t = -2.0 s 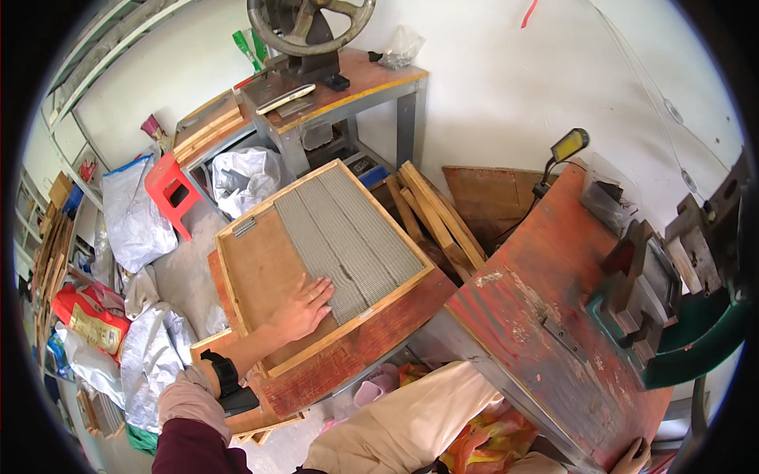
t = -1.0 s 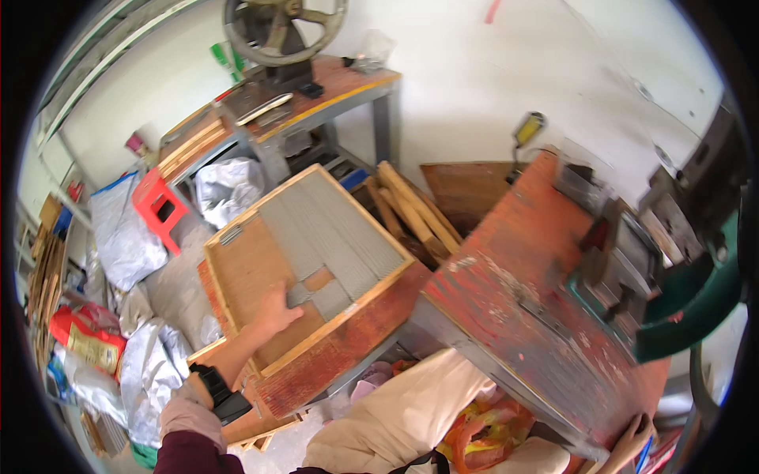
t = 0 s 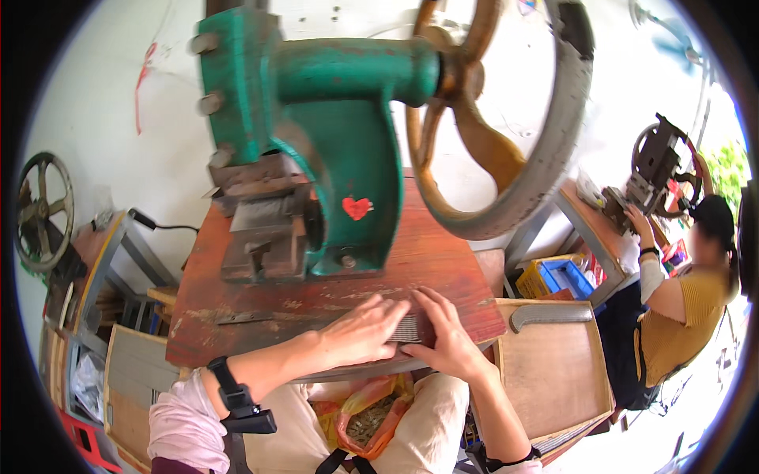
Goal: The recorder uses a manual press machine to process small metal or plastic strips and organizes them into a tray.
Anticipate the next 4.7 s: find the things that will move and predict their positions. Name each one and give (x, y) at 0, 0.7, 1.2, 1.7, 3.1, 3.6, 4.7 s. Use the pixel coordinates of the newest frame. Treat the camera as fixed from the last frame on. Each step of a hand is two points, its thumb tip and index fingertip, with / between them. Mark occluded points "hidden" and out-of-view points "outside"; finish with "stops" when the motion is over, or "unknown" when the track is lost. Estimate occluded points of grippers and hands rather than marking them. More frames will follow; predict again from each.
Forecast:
bunch of grey metal strips: (407, 328) (396, 322) (282, 265) (272, 204) stops
flat dark metal bar: (245, 318) (245, 318) (245, 318) (245, 318) (276, 223) stops
left hand: (391, 344)/(406, 298) (384, 342)/(389, 295) (280, 294)/(248, 224) (265, 213)/(231, 157) (262, 226)/(251, 205) stops
right hand: (407, 347)/(417, 291) (404, 341)/(407, 298) (303, 289)/(320, 220) (287, 212)/(314, 170) (377, 302)/(387, 274) (385, 309)/(388, 298) (391, 309)/(390, 301)

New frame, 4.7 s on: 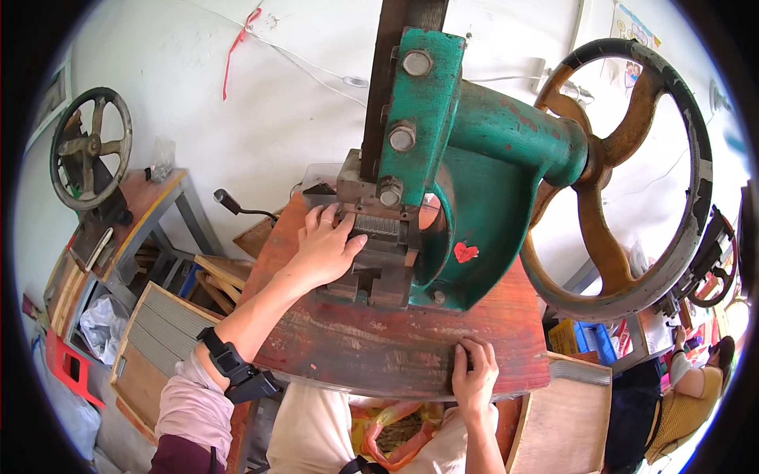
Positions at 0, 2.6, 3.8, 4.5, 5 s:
left hand: (363, 241)/(351, 215) (370, 237)/(369, 241) (362, 235)/(358, 242) stops
right hand: (466, 350)/(467, 342) (684, 139)/(691, 175) (560, 292)/(589, 274) (557, 294)/(580, 282) (559, 292)/(576, 279)

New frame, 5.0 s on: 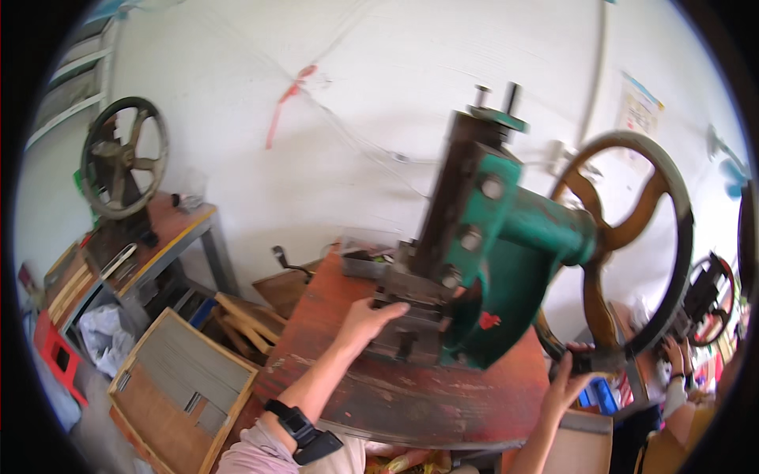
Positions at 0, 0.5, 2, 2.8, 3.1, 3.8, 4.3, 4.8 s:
flat dark metal bar: (409, 307) hidden (419, 309) (423, 310) (427, 311) (410, 305) (410, 305) (423, 310)
large yellow-spoked press handwheel: (611, 243) hidden (620, 251) (613, 254) (614, 254) (610, 258) stops
left hand: (405, 307)/(400, 309) (421, 309)/(411, 308) (415, 308)/(406, 310) (412, 311)/(397, 289) (410, 312)/(406, 287) (455, 320)/(437, 295) (466, 324)/(443, 298) (408, 313)/(394, 286)
right hand: (570, 357)/(585, 346) (579, 352)/(599, 347) (669, 202)/(681, 217) (661, 177)/(675, 194) (664, 176)/(683, 191) (661, 179)/(671, 196) (659, 179)/(665, 193) (662, 177)/(668, 189)

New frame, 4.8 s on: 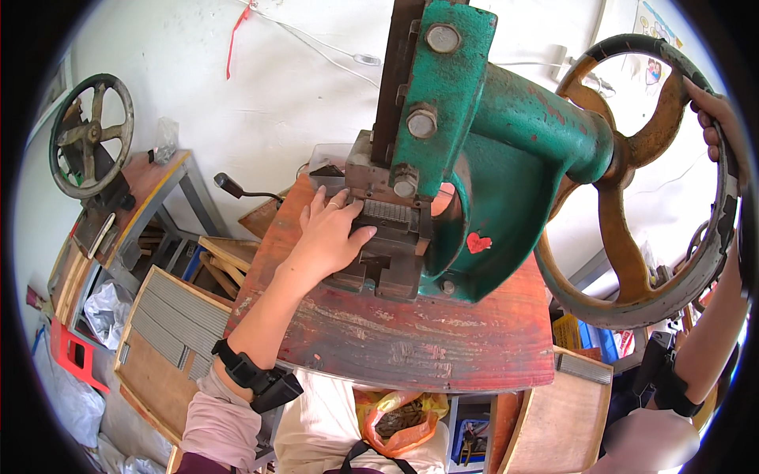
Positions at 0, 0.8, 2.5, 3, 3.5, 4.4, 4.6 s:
bunch of grey metal strips: (387, 212) (390, 212) (396, 228) (370, 225) (319, 347) hidden hidden
flat dark metal bar: (385, 226) (380, 224) hidden hidden hidden (320, 314) (320, 314)
left hand: (372, 231)/(355, 201) (376, 224)/(330, 208) (399, 252)/(394, 215) (369, 236)/(370, 225) (290, 322)/(336, 325) (328, 395)/(337, 395) (201, 365)/(200, 361)
right hand: (684, 83)/(692, 101) (703, 125)/(712, 150) unknown

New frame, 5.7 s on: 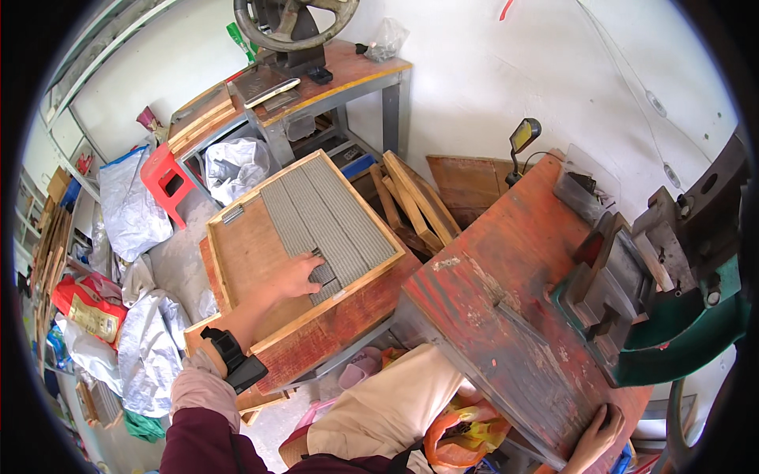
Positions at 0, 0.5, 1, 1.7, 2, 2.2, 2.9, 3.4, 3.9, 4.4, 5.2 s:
bunch of grey metal strips: (324, 282) (323, 274) (341, 288) (574, 426) (576, 420) (575, 420) (619, 272) (619, 261) (620, 260) (624, 260) (617, 256)
flat dark metal bar: (522, 322) (522, 322) (522, 322) (522, 322) (522, 322) (522, 322) (522, 322) (522, 322) (579, 293) (607, 263) (608, 270)
left hand: (316, 289)/(321, 263) (319, 281)/(318, 259) (348, 296)/(357, 265) (554, 426)/(590, 410) (558, 425)/(596, 402) (559, 426)/(595, 404) (606, 278)/(623, 188) (561, 265)/(565, 231) (559, 293)/(568, 281) (600, 256)/(595, 228) (601, 260)/(600, 227)
right hand: (607, 405)/(613, 405) (603, 411)/(609, 407) (598, 406)/(604, 404) (566, 439)/(607, 415) (568, 434)/(599, 413) (565, 436)/(593, 417) (616, 290)/(662, 281) (627, 278)/(664, 264) (629, 278)/(666, 269) (625, 297)/(663, 284) unknown

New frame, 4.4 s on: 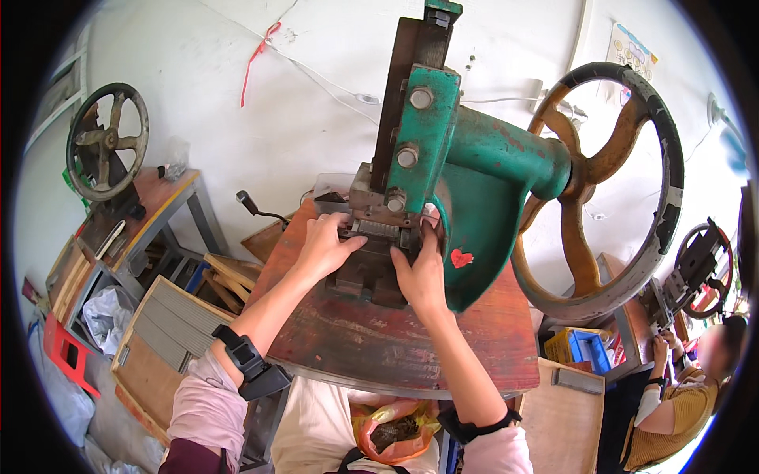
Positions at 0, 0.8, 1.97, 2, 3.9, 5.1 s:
left hand: (359, 239)/(348, 223) (367, 241)/(356, 219) (365, 242)/(343, 226) (366, 242)/(346, 229) (368, 241)/(346, 228) (387, 263)/(381, 228)
right hand: (397, 251)/(426, 219) (560, 300)/(573, 270) (634, 104)/(651, 112) (632, 102)/(649, 112) (596, 289)/(608, 286) (641, 97)/(654, 115)

